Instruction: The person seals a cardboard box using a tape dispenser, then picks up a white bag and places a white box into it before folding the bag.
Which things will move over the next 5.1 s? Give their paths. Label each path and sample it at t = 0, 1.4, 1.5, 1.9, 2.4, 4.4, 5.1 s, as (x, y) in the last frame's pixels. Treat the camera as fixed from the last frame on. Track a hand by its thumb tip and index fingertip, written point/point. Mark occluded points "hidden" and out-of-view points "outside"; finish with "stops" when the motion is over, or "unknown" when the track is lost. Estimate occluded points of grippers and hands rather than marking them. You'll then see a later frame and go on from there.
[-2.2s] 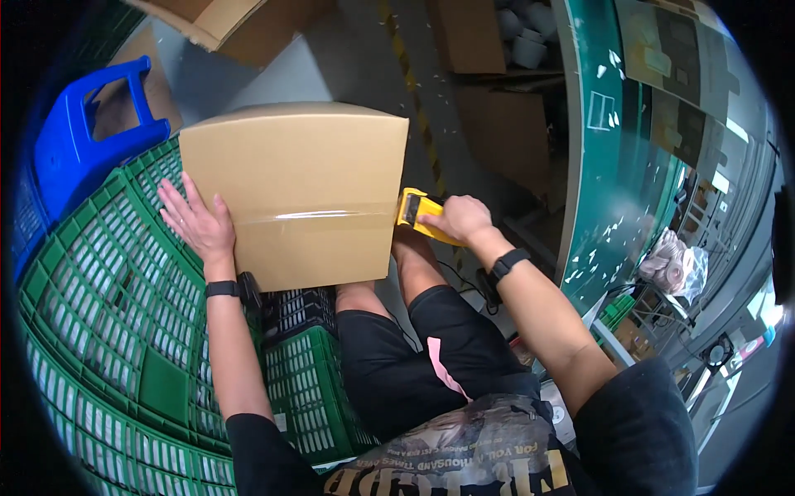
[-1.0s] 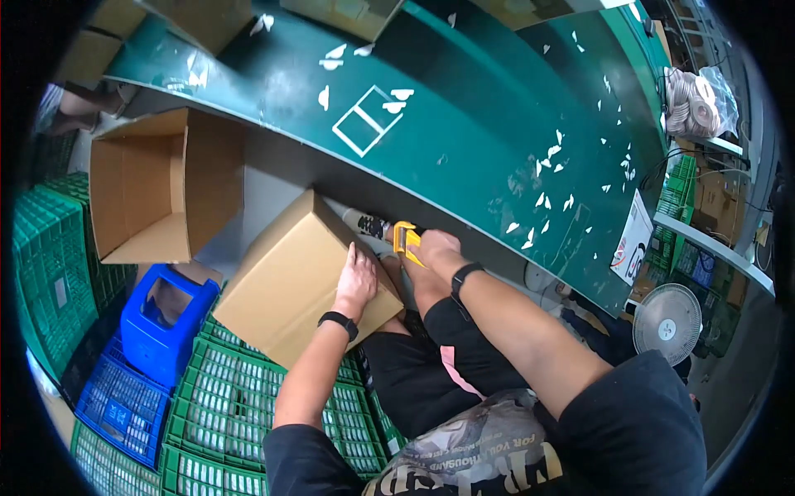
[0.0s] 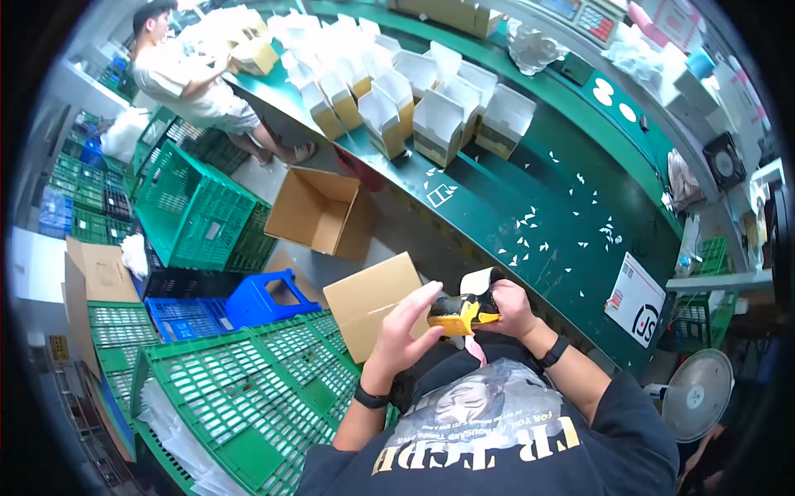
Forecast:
closed brown cardboard box: (375, 301) (375, 301) (375, 301) (375, 301) (375, 301) (375, 301) (389, 287)
yellow tape dispenser: (463, 311) (601, 316) (603, 316) (609, 320) (608, 322) (473, 291) (487, 297)
left hand: (442, 323)/(434, 289) (593, 333)/(616, 313) (595, 331)/(619, 312) (601, 328)/(623, 316) (491, 251)/(491, 246) (386, 362)/(385, 364) (390, 334)/(367, 345)
right hand: (469, 323)/(485, 300) (590, 329)/(609, 326) (590, 330)/(610, 327) (598, 332)/(612, 333) (601, 336)/(602, 334) (473, 300)/(477, 299) (488, 299)/(493, 303)

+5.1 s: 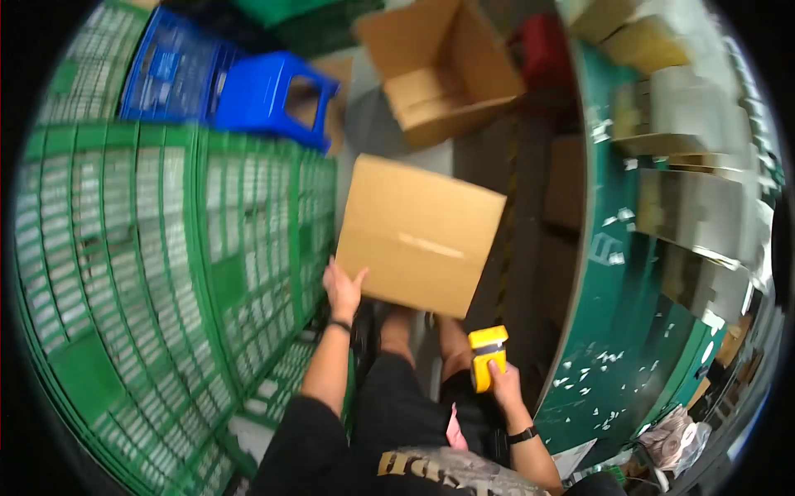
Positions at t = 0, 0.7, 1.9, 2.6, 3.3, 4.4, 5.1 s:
closed brown cardboard box: (417, 237) (458, 246) (468, 250) stops
yellow tape dispenser: (488, 356) (470, 342) (428, 344) (440, 352) (450, 364) (448, 360) (447, 358)
left hand: (364, 274)/(330, 259) (427, 321)/(419, 309) (396, 319)/(400, 309) (370, 305)/(373, 304) (377, 224)/(376, 227) (378, 212)/(376, 216) (393, 231)/(391, 233)
right hand: (488, 362)/(485, 364) (469, 349)/(472, 346) (427, 352)/(447, 335) (437, 373)/(454, 359) (453, 371)/(460, 374) (448, 368)/(454, 368) (450, 366)/(453, 365)

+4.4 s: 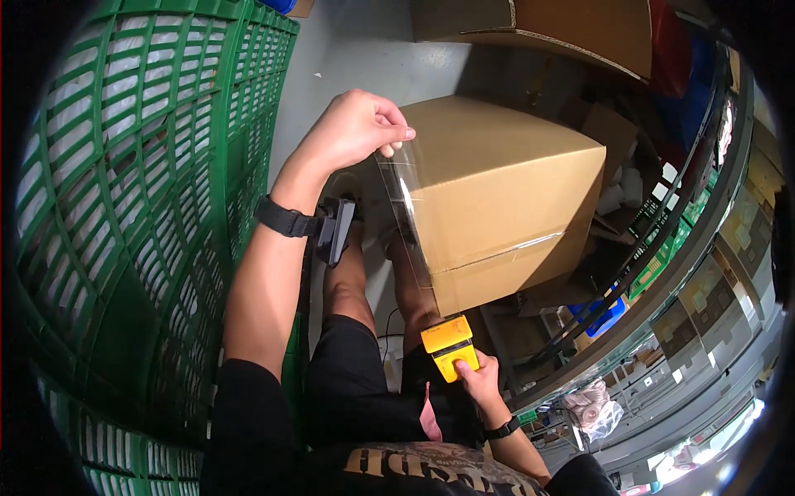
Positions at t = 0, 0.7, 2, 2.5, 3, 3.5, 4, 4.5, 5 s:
yellow tape dispenser: (451, 347) (448, 343) (434, 317) (439, 346) (442, 353) (444, 357) (444, 330) (444, 312) (451, 303)
left hand: (408, 133)/(401, 137) (409, 159)/(402, 160) (477, 163)/(425, 157) (478, 171)/(430, 150) (478, 164)/(430, 153) (475, 162)/(427, 148) (477, 162)/(429, 148) (402, 284)/(394, 270) (438, 291)/(438, 280)
right hand: (454, 362)/(455, 356) (454, 357)/(453, 351) (442, 333)/(440, 328) (448, 359)/(447, 357) (450, 365)/(451, 361) (450, 365)/(450, 364) (451, 337)/(451, 343) (447, 299)/(455, 311) (449, 291)/(462, 294)

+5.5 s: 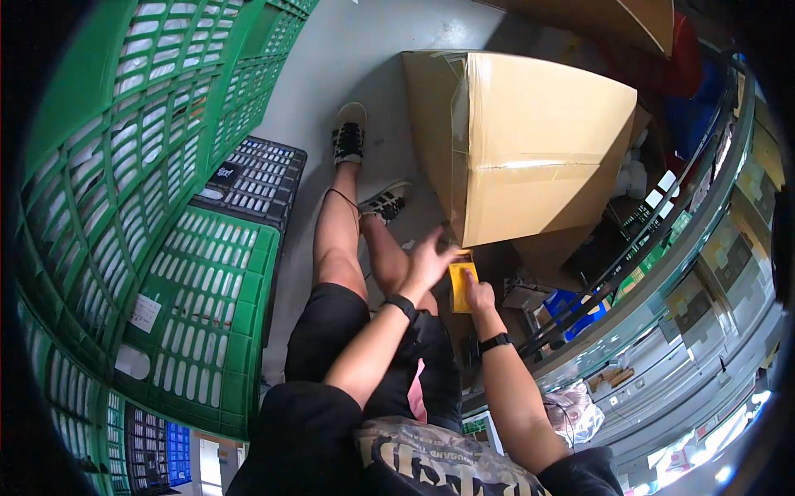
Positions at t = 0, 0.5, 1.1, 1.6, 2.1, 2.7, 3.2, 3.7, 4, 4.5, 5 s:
closed brown cardboard box: (522, 149) (504, 121) (504, 94) (494, 94) (508, 92) (521, 100) (522, 103) (493, 107) (480, 92) (451, 54) (449, 142)
yellow tape dispenser: (463, 283) (453, 289) (451, 285) (450, 280) (452, 278) (449, 277) (444, 282) (440, 285) (467, 273) (448, 268) (479, 286)
left hand: (452, 242)/(443, 232) (457, 201)/(434, 182) (393, 130)/(374, 109) (363, 116)/(364, 106) (427, 113)/(375, 80) (477, 56)/outside (509, 24)/outside (508, 2)/outside outside (415, 7)/outside (401, 204)/(364, 191)
right hand: (465, 266)/(470, 289) (458, 280)/(463, 302) (456, 277)/(459, 295) (455, 273)/(459, 292) (458, 272)/(457, 289) (456, 273)/(451, 288) (454, 275)/(444, 290) (451, 284)/(441, 298) (479, 274)/(460, 278) (459, 274)/(440, 273) (486, 305)/(483, 298)

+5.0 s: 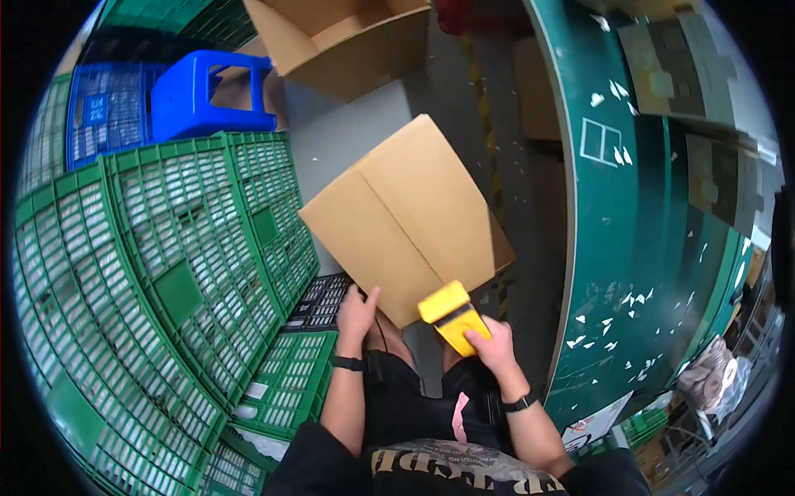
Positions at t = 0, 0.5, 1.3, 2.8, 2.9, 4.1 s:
closed brown cardboard box: (404, 221) (408, 206) stops
yellow tape dispenser: (453, 317) (363, 246) (403, 173) (431, 158) (431, 157) (432, 145)
left hand: (376, 286)/(360, 287) (287, 247)/(306, 220) (260, 236)/(267, 232) (318, 220)/(316, 213) (319, 219)/(317, 211) (337, 193)/(318, 193)
right hand: (462, 331)/(470, 325) (369, 260)/(402, 238) (404, 184)/(434, 156) (426, 153)/(458, 136) (426, 153)/(458, 136) (429, 138)/(461, 125)

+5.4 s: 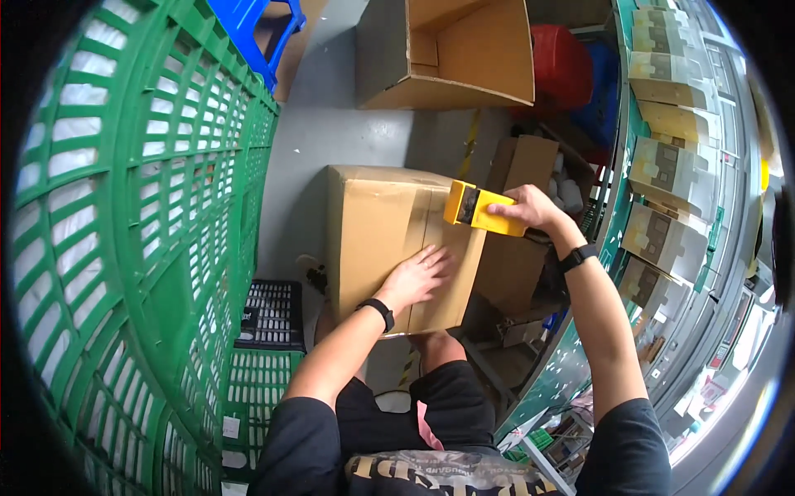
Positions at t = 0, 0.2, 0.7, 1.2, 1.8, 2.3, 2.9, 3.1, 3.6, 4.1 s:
closed brown cardboard box: (400, 248) (391, 249) (349, 226) (359, 207) (363, 207) (374, 209) (374, 207) (367, 211) (367, 207) (369, 188)
yellow tape dispenser: (482, 208) (474, 203) (436, 211) (447, 220) (490, 271) (489, 273) (477, 263) (464, 258) (448, 259) (451, 292)
left hand: (431, 297)/(447, 275) (414, 299)/(430, 281) (361, 232)/(360, 218) (337, 112)/(321, 123) (335, 111)/(319, 131) (335, 107)/(317, 131) (395, 191)/(393, 146) (420, 230)/(432, 195) (434, 264)/(450, 241) (416, 236)/(418, 217)
right hand: (491, 207)/(503, 206) (479, 203)/(492, 203) (450, 207)/(458, 218) (465, 223)/(471, 233) (501, 276)/(509, 282) (497, 277)/(502, 287) (486, 263)/(493, 277) (473, 258)/(481, 276) (451, 251)/(453, 271) (456, 287)/(456, 304)

